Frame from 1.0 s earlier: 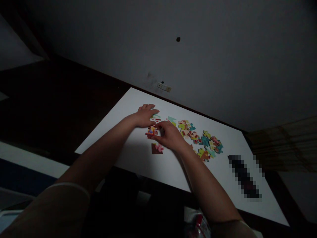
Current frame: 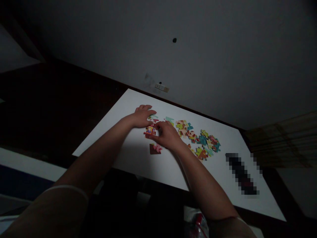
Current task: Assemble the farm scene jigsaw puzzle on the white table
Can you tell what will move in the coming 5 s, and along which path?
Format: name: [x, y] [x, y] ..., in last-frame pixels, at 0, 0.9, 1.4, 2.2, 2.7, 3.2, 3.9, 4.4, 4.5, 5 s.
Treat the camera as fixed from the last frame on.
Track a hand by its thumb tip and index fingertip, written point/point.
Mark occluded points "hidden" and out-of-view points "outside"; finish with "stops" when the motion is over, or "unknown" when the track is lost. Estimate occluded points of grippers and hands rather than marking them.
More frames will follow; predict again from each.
red barn wall puzzle piece: [151, 132] [154, 133] [154, 133] [155, 132] [155, 132] [155, 126] stops
left hand: [153, 123]/[157, 113] [151, 123]/[156, 113] [150, 122]/[155, 112] [149, 122]/[155, 112] [144, 125]/[152, 113] [152, 120]/[157, 116] [160, 118]/[161, 114] stops

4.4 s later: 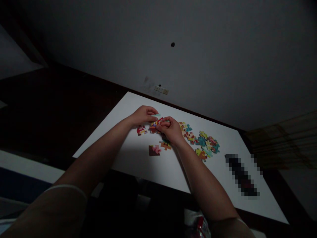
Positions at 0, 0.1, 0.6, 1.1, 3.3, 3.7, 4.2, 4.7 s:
red barn wall puzzle piece: [155, 126] [155, 126] [155, 127] [155, 127] [157, 123] [161, 124] stops
left hand: [158, 120]/[158, 116] [158, 120]/[158, 116] [158, 121]/[158, 116] [157, 120]/[158, 115] [154, 123]/[157, 121] [158, 123]/[160, 122] stops
right hand: [157, 126]/[163, 122] [157, 126]/[162, 123] [158, 126]/[162, 124] [158, 127]/[161, 123] [214, 125]/[209, 124] [202, 129]/[199, 128] [189, 135]/[184, 135] [191, 134]/[186, 132]

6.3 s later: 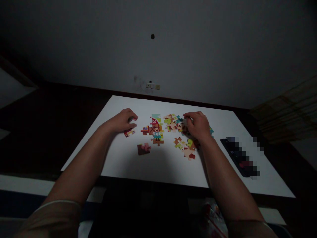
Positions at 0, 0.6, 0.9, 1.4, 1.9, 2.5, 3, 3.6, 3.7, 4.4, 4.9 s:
pale blue puzzle piece with red tip: [133, 120] [133, 117] [135, 119] [137, 119] [144, 121] [146, 119] [147, 120] [142, 120] [141, 120] stops
left hand: [136, 125]/[139, 119] [134, 120]/[136, 114] [135, 120]/[139, 116] [138, 122]/[141, 115] [144, 120]/[145, 116] [143, 116]/[146, 116] [145, 118]/[146, 116] [142, 117]/[143, 116] [141, 118]/[142, 116] [141, 117]/[143, 116] [153, 135]/[160, 128]
right hand: [188, 119]/[183, 116] [196, 120]/[192, 117] [184, 130]/[183, 125] [186, 128]/[185, 126] [185, 127]/[184, 125] [184, 127]/[183, 124] [183, 128]/[182, 125] [182, 130]/[181, 125] [182, 133]/[181, 126] [194, 118]/[190, 115] [187, 134]/[183, 126]

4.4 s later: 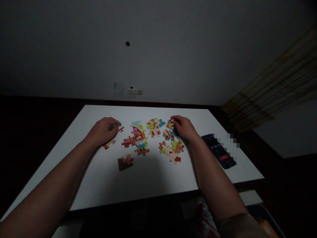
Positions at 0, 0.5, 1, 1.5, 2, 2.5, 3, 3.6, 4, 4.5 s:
barn roof and sky puzzle piece: hidden hidden hidden hidden hidden hidden hidden [160, 123] [158, 124] [159, 129]
left hand: [119, 127]/[122, 125] [135, 145]/[141, 136] [130, 147]/[137, 140] [155, 125]/[158, 120] [152, 118]/[153, 117] [154, 120]/[157, 116] unknown
right hand: [175, 121]/[171, 118] [170, 137]/[166, 130] [168, 138]/[165, 130] [169, 126]/[166, 121] [166, 124]/[161, 118] [163, 125]/[164, 120] [165, 125]/[165, 121] [177, 122]/[173, 121] [162, 125]/[164, 121] [161, 131]/[163, 128]

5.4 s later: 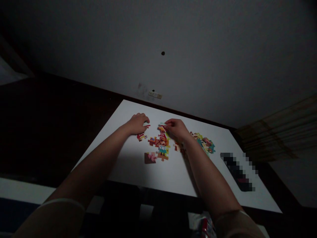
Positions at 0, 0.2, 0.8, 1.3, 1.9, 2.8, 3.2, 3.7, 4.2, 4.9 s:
barn roof and sky puzzle piece: [162, 126] [158, 129] [158, 129] [159, 129] [159, 129] [156, 129] [156, 129] [156, 129] [156, 129] hidden
red puzzle piece with white and blue stripes: hidden hidden hidden hidden hidden [196, 142] [197, 143] [195, 137] [164, 134] [149, 132]
left hand: [147, 127]/[150, 123] [152, 127]/[155, 123] [158, 131]/[161, 129] [160, 130]/[162, 129] [161, 130]/[160, 131] [158, 129]/[157, 123] [157, 129]/[157, 123] [156, 127]/[157, 125] [152, 126]/[156, 125] [145, 127]/[149, 126]
right hand: [166, 126]/[166, 125] [161, 126]/[161, 126] [166, 138]/[165, 133] [167, 138]/[165, 133] [167, 138]/[165, 134] [196, 146]/[193, 138] [196, 150]/[194, 142] [194, 136]/[192, 134] [168, 138]/[165, 134] [156, 134]/[151, 129]

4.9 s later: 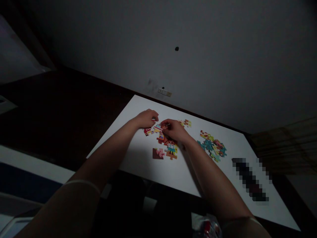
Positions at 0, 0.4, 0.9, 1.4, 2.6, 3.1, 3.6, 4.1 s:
red puzzle piece with white and blue stripes: [159, 128] [159, 125] [161, 126] [166, 128] [169, 132] stops
left hand: [154, 123]/[158, 122] [158, 125]/[161, 123] [162, 131]/[166, 127] unknown
right hand: [165, 131]/[161, 125] [166, 129]/[164, 124] [173, 135]/[167, 131] [174, 134]/[170, 130] stops

